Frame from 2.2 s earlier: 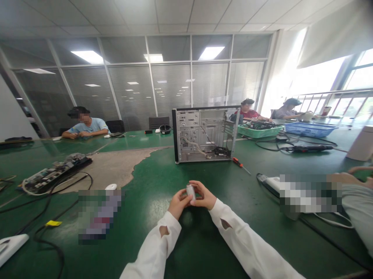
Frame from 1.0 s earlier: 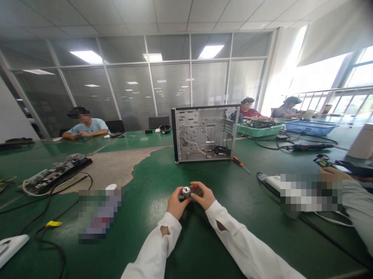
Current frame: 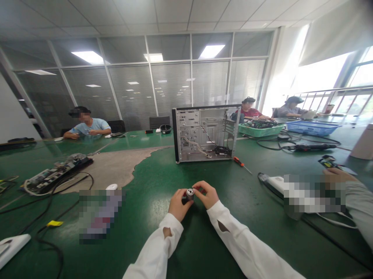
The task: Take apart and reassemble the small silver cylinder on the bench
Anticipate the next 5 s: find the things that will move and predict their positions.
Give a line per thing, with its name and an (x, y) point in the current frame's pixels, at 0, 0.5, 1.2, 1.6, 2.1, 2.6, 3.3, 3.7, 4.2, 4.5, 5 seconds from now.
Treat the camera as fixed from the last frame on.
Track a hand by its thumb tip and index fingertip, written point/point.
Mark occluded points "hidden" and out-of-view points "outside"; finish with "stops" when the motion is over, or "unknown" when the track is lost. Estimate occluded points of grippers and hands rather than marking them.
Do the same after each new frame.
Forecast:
small silver cylinder: (190, 195) (185, 192) (185, 193) (185, 194) (187, 195) (187, 196) (187, 196) (199, 206) (286, 226) (319, 228) (320, 233)
left hand: (192, 202)/(192, 193) (187, 200)/(185, 189) (180, 203)/(184, 191) (180, 202)/(184, 192) (180, 202)/(186, 195) stops
right hand: (194, 190)/(193, 189) (204, 195)/(200, 191) (209, 194)/(202, 188) (208, 194)/(201, 189) (208, 194)/(201, 189) (207, 194)/(201, 190) (200, 200)/(192, 186) (199, 212)/(193, 197) (277, 228)/(280, 210) (313, 227)/(323, 210) (210, 209)/(201, 196)

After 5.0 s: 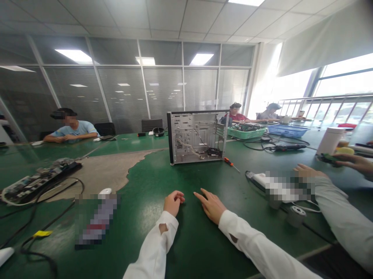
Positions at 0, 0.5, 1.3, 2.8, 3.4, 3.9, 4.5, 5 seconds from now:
small silver cylinder: (274, 201) (274, 201) (274, 201) hidden (178, 193) (179, 193) (179, 195) (182, 193)
left hand: (178, 201)/(183, 196) (177, 200)/(183, 196) (178, 200)/(183, 196) (178, 201)/(183, 197) (174, 202)/(178, 190) (182, 202)/(178, 191) (181, 202)/(179, 193) (184, 200)/(183, 191)
right hand: (205, 206)/(196, 195) (210, 205)/(205, 208) (297, 210)/(296, 204) unknown

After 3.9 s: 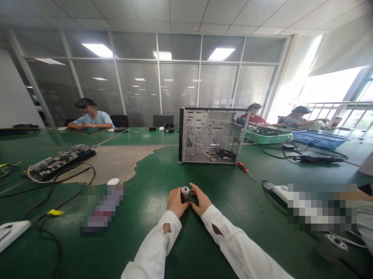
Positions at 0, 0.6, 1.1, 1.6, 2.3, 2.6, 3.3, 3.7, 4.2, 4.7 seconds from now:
left hand: (187, 203)/(185, 191) (187, 203)/(185, 193) (190, 203)/(190, 192) (188, 194)/(189, 190) (184, 190)/(194, 192) (185, 190)/(195, 193) (193, 194)/(190, 192) (192, 196)/(190, 193) (188, 191)/(190, 191) (189, 191)/(191, 190)
right hand: (194, 205)/(190, 185) (194, 207)/(186, 189) (192, 207)/(190, 186) (191, 207)/(194, 185) (191, 204)/(196, 185) (191, 205)/(196, 186) (191, 208)/(194, 188) (191, 211)/(192, 188) stops

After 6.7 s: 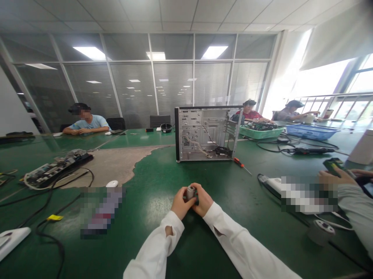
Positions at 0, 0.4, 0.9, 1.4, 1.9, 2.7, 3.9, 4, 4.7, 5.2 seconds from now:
left hand: (196, 198)/(193, 191) (190, 196)/(187, 188) (188, 195)/(187, 187) (187, 195)/(188, 187) (186, 196)/(188, 187) (188, 196)/(192, 189) (188, 189)/(191, 189) (188, 189)/(191, 189) (189, 191)/(187, 185) (191, 196)/(191, 185)
right hand: (194, 204)/(191, 187) (193, 206)/(185, 189) (192, 201)/(190, 186) (192, 202)/(188, 189) (191, 202)/(188, 189) (189, 198)/(192, 185) (191, 200)/(194, 182) (191, 200)/(194, 181) (191, 197)/(192, 199) (195, 186)/(191, 192)

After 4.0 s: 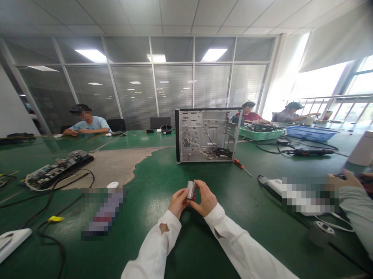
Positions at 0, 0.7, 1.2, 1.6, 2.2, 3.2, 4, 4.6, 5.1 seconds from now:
small silver cylinder: (191, 190) (188, 188) (193, 190) (195, 194) (189, 195) (188, 197) (186, 193) stops
left hand: (189, 190)/(191, 190) (190, 192)/(188, 186) (191, 197)/(191, 186) (188, 201)/(195, 191) (189, 202)/(191, 192) (190, 200)/(191, 193) (189, 201)/(185, 190) (183, 201)/(185, 191) (183, 202)/(186, 192)
right hand: (192, 201)/(194, 182) (192, 198)/(192, 200) (196, 187)/(191, 193) (196, 190)/(196, 187) (191, 203)/(192, 187) (195, 200)/(190, 197) (198, 199)/(197, 197) (208, 183)/(208, 183) (210, 182)/(210, 184)

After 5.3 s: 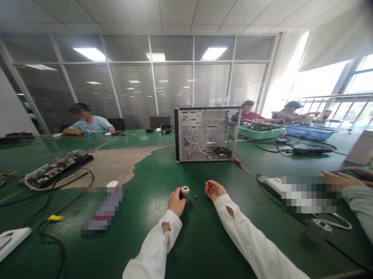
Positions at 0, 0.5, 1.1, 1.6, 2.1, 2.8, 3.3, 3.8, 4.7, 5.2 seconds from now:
small silver cylinder: (185, 193) (185, 193) (185, 193) (188, 195) (209, 205) (262, 183) (289, 210) stops
right hand: (209, 182)/(209, 182) (208, 182)/(208, 181) (206, 180)/(209, 184) (192, 199)/(188, 187) (210, 208)/(204, 201) (263, 203)/(257, 191) (199, 200)/(191, 198) (257, 204)/(251, 200) (292, 200)/(292, 201) (302, 214)/(303, 202)

